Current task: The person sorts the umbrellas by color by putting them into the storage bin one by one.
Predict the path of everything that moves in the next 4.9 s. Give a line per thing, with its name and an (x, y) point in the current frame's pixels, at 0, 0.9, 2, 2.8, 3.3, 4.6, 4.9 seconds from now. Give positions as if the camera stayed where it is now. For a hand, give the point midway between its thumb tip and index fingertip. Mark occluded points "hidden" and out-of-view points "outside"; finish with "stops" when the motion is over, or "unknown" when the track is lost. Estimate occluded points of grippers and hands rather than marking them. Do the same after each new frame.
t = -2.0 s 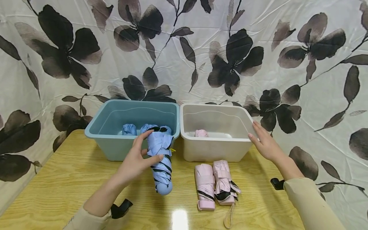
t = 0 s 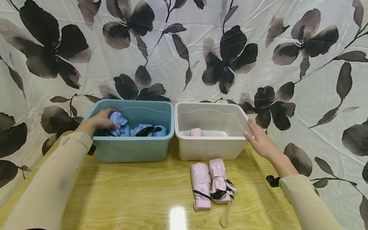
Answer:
left hand: (111, 119) (114, 120) (126, 115) (177, 156) (194, 169) (199, 174) (198, 173)

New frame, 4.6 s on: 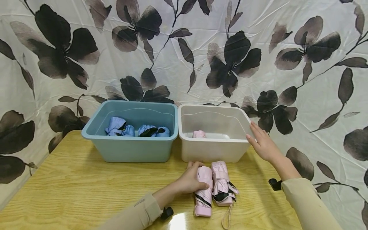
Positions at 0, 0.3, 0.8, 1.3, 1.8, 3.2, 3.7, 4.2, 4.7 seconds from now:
neatly folded pink umbrella: (204, 191) (203, 190) (205, 177) (209, 149) (211, 118) (211, 132) stops
left hand: (201, 175) (201, 174) (201, 160) (203, 133) (203, 105) (204, 130) (206, 131) (208, 125) (215, 122)

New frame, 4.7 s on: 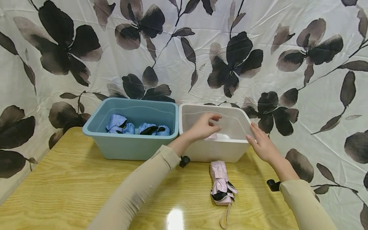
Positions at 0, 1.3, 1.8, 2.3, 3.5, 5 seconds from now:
pink and black umbrella with strap: (221, 183) (221, 183) (224, 183) (223, 184) (234, 173) (232, 122)
left hand: (216, 122) (219, 168) (220, 170) (219, 172) (229, 159) (226, 112)

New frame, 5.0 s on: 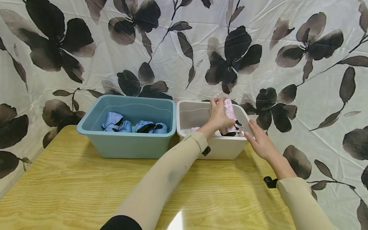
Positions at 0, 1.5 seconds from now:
left hand: (224, 109) (227, 124)

